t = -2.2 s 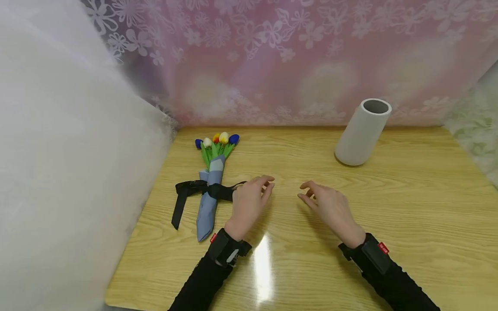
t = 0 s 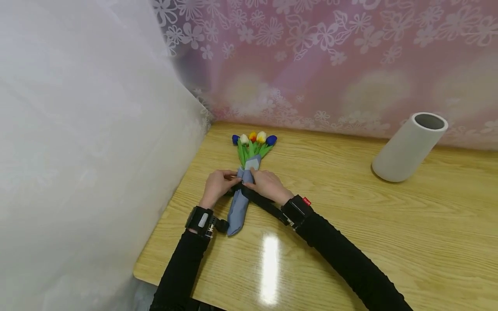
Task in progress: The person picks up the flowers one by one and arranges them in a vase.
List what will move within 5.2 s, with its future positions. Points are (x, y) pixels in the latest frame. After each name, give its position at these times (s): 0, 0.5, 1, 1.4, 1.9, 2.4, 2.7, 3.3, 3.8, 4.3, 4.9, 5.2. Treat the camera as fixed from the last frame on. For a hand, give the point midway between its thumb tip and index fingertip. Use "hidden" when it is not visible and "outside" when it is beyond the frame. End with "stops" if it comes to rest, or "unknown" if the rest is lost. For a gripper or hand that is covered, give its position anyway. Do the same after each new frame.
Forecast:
tulip bouquet in blue wrapping: (247, 178) (261, 179) (289, 183) (309, 185) (329, 185) (333, 184) (333, 177) stops
black printed ribbon: (244, 187) (258, 189) (284, 192) (301, 195) (319, 196) (320, 194) (321, 193) (321, 192) (319, 192) (318, 192) (318, 190) (316, 188)
left hand: (243, 176) (257, 179) (282, 183) (299, 184) (317, 185) (315, 180) (302, 163) (314, 183) (309, 182) (303, 179) (289, 173) (279, 169)
right hand: (250, 178) (264, 180) (290, 182) (307, 184) (325, 184) (331, 180) (340, 187) (338, 203) (340, 205) (343, 208) (359, 209) (363, 209)

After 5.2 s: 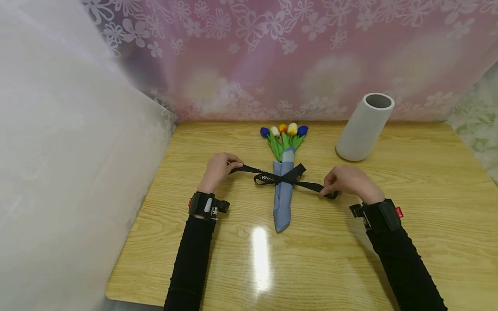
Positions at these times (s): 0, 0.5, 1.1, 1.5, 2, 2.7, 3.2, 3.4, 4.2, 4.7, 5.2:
left hand: (246, 164) (241, 166) (242, 156) (267, 163) (270, 169) (260, 168) (254, 169) (251, 170) (239, 172) (271, 164) (279, 174)
right hand: (327, 194) (342, 189) (344, 168) (303, 185) (301, 188) (316, 185) (327, 183) (331, 184) (341, 186) (308, 183) (297, 191)

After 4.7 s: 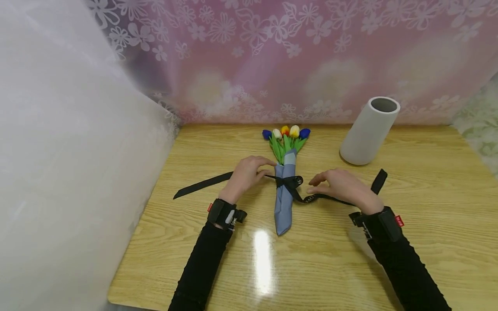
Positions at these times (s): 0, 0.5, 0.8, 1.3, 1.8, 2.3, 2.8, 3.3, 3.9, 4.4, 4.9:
left hand: (275, 168) (282, 178) (280, 178) (264, 170) (244, 167) (292, 173) (293, 183) (282, 179) (266, 177) (282, 175) unknown
right hand: (312, 187) (301, 195) (303, 195) (313, 196) (328, 191) (308, 178) (306, 183) (308, 179) (311, 175) (293, 181) (315, 178)

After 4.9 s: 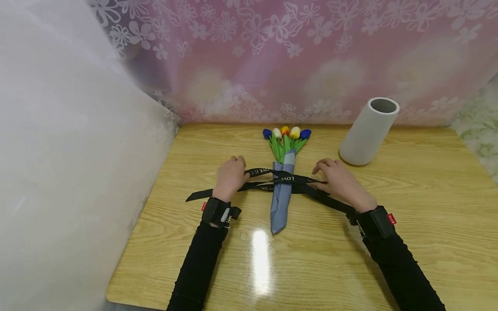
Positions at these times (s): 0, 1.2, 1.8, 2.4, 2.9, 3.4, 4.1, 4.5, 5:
black printed ribbon: (283, 179) (283, 182) (282, 191) (282, 191) (283, 182) (292, 186) (289, 181) stops
right hand: (315, 178) (302, 182) (310, 206) (309, 203) (386, 199) (304, 184) (294, 183) (292, 177) (300, 183)

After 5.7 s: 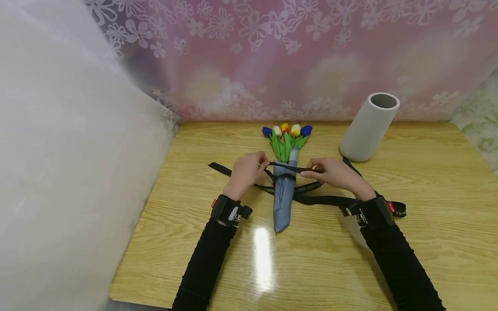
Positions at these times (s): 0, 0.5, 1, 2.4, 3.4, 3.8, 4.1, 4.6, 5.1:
black printed ribbon: (286, 174) (288, 171) (286, 167) (276, 177) (281, 175) (282, 169) (287, 166) (281, 162) (291, 156)
left hand: (273, 165) (296, 166) (247, 146) (184, 165) (284, 166) (282, 172) (291, 158) (282, 168) (291, 152)
right hand: (307, 174) (297, 170) (320, 163) (288, 171) (287, 175) (291, 166) (284, 163) (288, 155) (294, 158)

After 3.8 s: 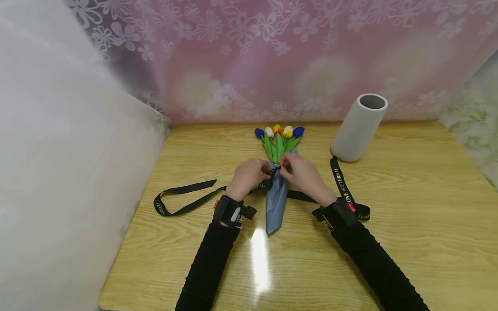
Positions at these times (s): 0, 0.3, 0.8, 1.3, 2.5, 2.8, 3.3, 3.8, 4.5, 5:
black printed ribbon: (275, 171) (279, 168) (273, 164) (282, 158) (288, 151) (285, 160) (311, 189) (311, 193) (296, 189) (296, 189)
left hand: (274, 173) (283, 159) (274, 170) (282, 153) (278, 161) (283, 153) (295, 172) (298, 180) (286, 164) (288, 164)
right hand: (283, 168) (276, 165) (280, 157) (286, 159) (297, 142) (285, 154) (355, 151) (403, 172) (312, 168) (298, 165)

